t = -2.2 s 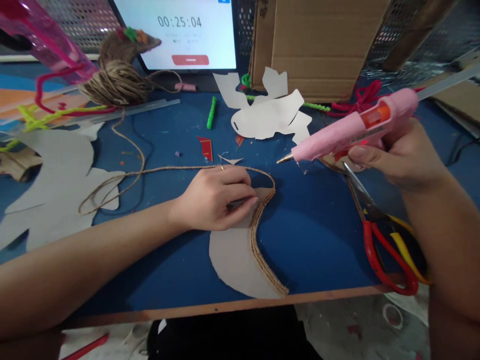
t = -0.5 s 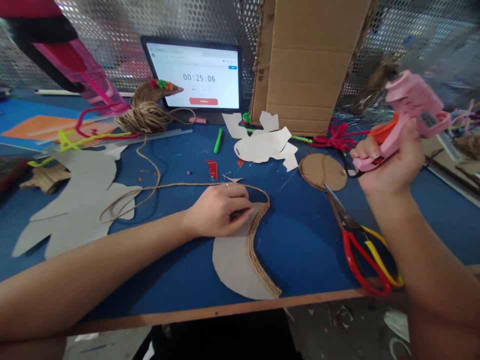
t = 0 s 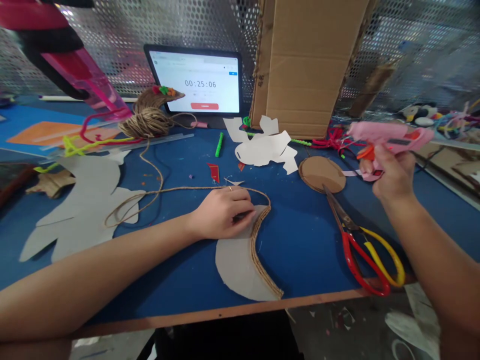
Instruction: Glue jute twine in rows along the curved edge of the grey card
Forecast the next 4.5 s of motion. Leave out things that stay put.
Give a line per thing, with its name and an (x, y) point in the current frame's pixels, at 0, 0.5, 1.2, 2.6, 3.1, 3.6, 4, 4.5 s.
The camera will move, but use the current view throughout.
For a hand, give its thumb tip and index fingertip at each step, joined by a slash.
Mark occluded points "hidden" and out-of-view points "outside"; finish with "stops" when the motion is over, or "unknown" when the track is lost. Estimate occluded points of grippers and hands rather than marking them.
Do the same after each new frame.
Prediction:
pink hot glue gun: (390, 138) (369, 171) (369, 178) stops
grey crescent card with twine edging: (239, 257) (238, 256) (240, 251) (197, 261) (196, 266) (197, 264) (190, 265) (181, 284)
left hand: (254, 211)/(252, 215) (255, 212)/(251, 217) (234, 242)/(230, 213) (223, 235)/(222, 219) (222, 244)/(222, 229) (224, 241)/(224, 229) (219, 213)/(218, 216) (221, 238)/(224, 231)
right hand: (374, 148)/(372, 160) (358, 186)/(365, 182) (312, 310)/(311, 300) (226, 204)/(236, 224) (216, 219)/(227, 236) (219, 212)/(227, 236) (216, 217)/(222, 237) (228, 208)/(225, 236)

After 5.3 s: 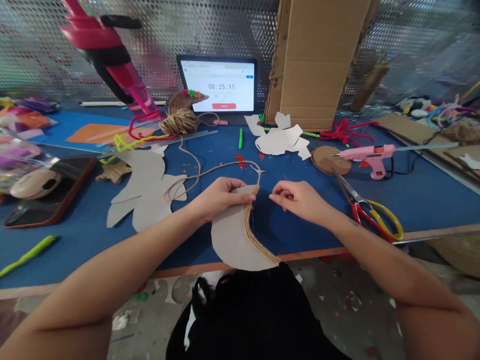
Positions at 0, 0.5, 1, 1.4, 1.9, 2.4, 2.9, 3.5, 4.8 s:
grey crescent card with twine edging: (233, 231) (222, 212) (195, 200) (217, 238) (219, 243) (217, 247) (206, 248) (191, 265) (196, 260)
scissors with red and yellow handles: (360, 203) (360, 203) (360, 203) (359, 204) (403, 218) (362, 228) (295, 243) (270, 239) (280, 229)
loose strand of jute twine: (219, 166) (226, 158) (222, 140) (220, 168) (221, 168) (218, 171) (209, 170) (208, 175) (212, 173)
left hand: (260, 198)/(254, 198) (242, 174)/(234, 175) (211, 151)/(204, 154) (253, 205)/(246, 203) (255, 211)/(249, 210) (256, 215)/(250, 214) (252, 209)/(247, 209) (252, 224)/(246, 222) (252, 225)/(248, 224)
right hand: (272, 197)/(274, 200) (319, 193)/(325, 204) (350, 205)/(344, 202) (370, 223)/(382, 219) (391, 231)/(405, 231) unknown

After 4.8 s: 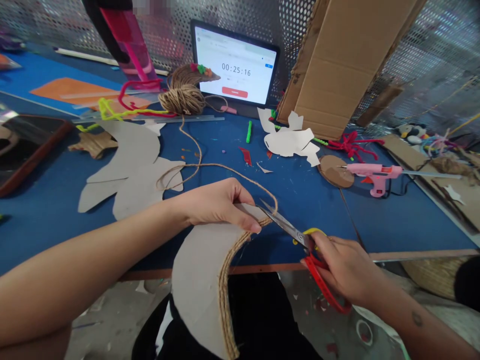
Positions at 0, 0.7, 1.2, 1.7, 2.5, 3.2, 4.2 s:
grey crescent card with twine edging: (202, 274) (203, 273) (205, 272) (210, 247) (230, 216) stops
scissors with red and yellow handles: (309, 248) (310, 249) (310, 251) (329, 232) (300, 161) (290, 172) (330, 173)
loose strand of jute twine: (225, 167) (224, 167) (225, 165) (211, 163) stops
left hand: (263, 233)/(256, 230) (262, 233)/(258, 229) (262, 232)/(257, 230) (256, 212)/(247, 212) (278, 198)/(272, 199) (259, 164)/(253, 178) (299, 167)/(281, 190)
right hand: (306, 256)/(307, 243) (301, 282)/(312, 252) (308, 255)/(311, 257) (361, 247)/(330, 255) (313, 158)/(269, 178) (295, 157)/(284, 181) (341, 154)/(321, 181)

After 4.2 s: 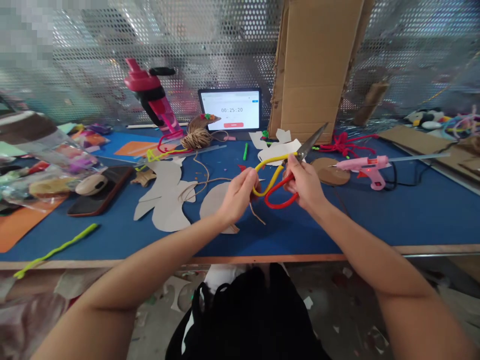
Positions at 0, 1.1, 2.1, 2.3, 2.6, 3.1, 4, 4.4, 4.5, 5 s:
scissors with red and yellow handles: (288, 170) (289, 171) (285, 175) (288, 175) (286, 175) (288, 172) (252, 173) (260, 179) stops
left hand: (260, 169)/(256, 189) (264, 170)/(257, 192) (266, 168)/(256, 188) (266, 166)/(258, 189) (258, 169)/(258, 192) (265, 174)/(261, 200) (246, 180)/(253, 191) (248, 218)/(255, 223) (221, 214)/(227, 216) (213, 205)/(205, 199)
right hand: (288, 154)/(288, 178) (288, 154)/(291, 179) (286, 159)/(288, 184) (289, 159)/(291, 184) (289, 158)/(293, 184) (289, 158)/(295, 183) (262, 173)/(260, 180) (268, 170)/(268, 176) (275, 171)/(273, 172) (261, 204)/(269, 204)

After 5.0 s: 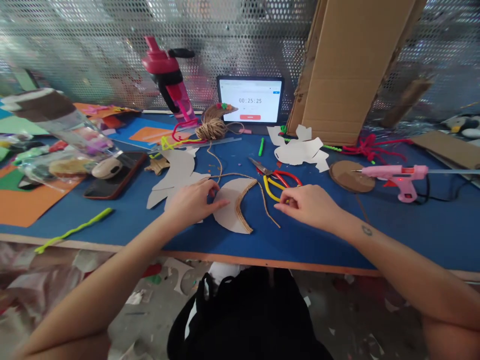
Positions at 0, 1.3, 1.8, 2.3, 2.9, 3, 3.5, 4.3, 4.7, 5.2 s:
grey crescent card with twine edging: (229, 205) (272, 232) (274, 231) (274, 232) (254, 228) (256, 222) (264, 218) stops
scissors with red and yellow handles: (273, 179) (273, 179) (273, 179) (274, 178) (291, 168) stops
loose strand of jute twine: (235, 174) (250, 180) (262, 191) (262, 201) (234, 199) (234, 196) (249, 189) (248, 193) (248, 193) (249, 189)
thin grey card offcut: hidden hidden hidden hidden (276, 177) (276, 177) (276, 177) (273, 174) (275, 171) (260, 182)
left hand: (226, 201)/(217, 194) (268, 215)/(268, 207) (269, 197)/(269, 200) (275, 216)/(263, 212) (252, 211)/(239, 213) (254, 206)/(241, 210) (263, 192)/(252, 193) (255, 194)/(249, 196) (254, 194)/(249, 196) (255, 189)/(251, 190)
right hand: (277, 205)/(285, 206) (291, 183)/(290, 182) (291, 191)/(289, 193) (291, 191)/(294, 187) (306, 177)/(308, 175) (313, 173)/(315, 173) (301, 173)/(300, 171) (270, 169)/(271, 170) (275, 160)/(275, 163) unknown

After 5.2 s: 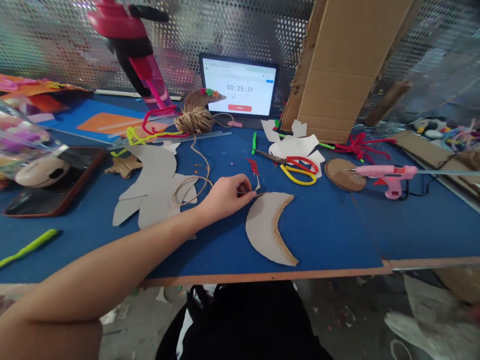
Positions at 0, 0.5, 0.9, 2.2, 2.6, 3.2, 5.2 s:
red card scrap: (253, 166) (253, 166) (253, 166) (295, 147) hidden hidden hidden
thin grey card offcut: (257, 184) (257, 184) (257, 184) (262, 171) hidden hidden hidden

